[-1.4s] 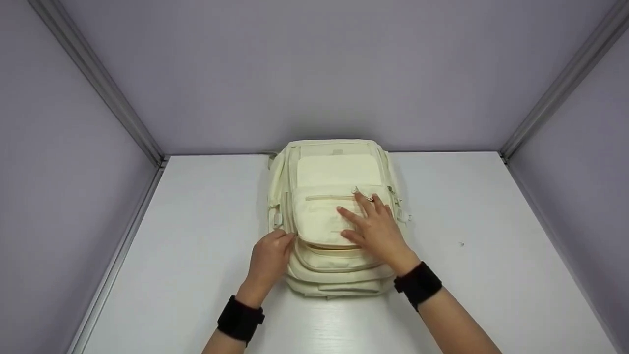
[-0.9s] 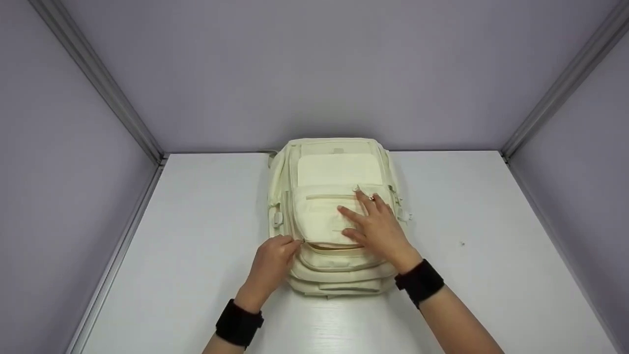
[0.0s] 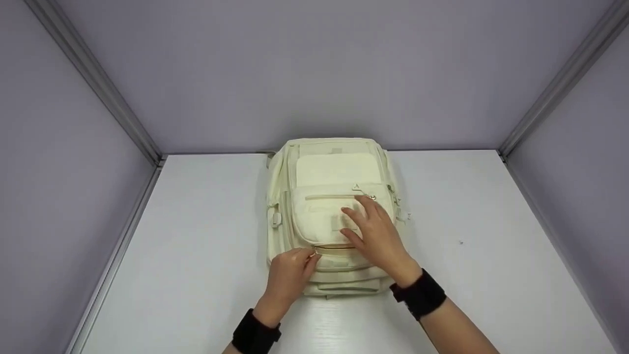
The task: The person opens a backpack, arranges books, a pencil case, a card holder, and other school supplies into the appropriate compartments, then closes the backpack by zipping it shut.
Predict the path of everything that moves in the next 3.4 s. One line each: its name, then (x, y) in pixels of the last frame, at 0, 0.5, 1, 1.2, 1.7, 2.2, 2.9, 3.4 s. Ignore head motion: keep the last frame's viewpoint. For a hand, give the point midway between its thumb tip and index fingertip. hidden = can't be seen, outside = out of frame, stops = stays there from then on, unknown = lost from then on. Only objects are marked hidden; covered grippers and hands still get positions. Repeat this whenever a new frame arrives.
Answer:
left hand: (320, 255) (326, 258) (328, 262) (319, 250) (320, 235) stops
right hand: (343, 219) (327, 251) (321, 253) (323, 256) (324, 255) (336, 253) (370, 249) (394, 242)

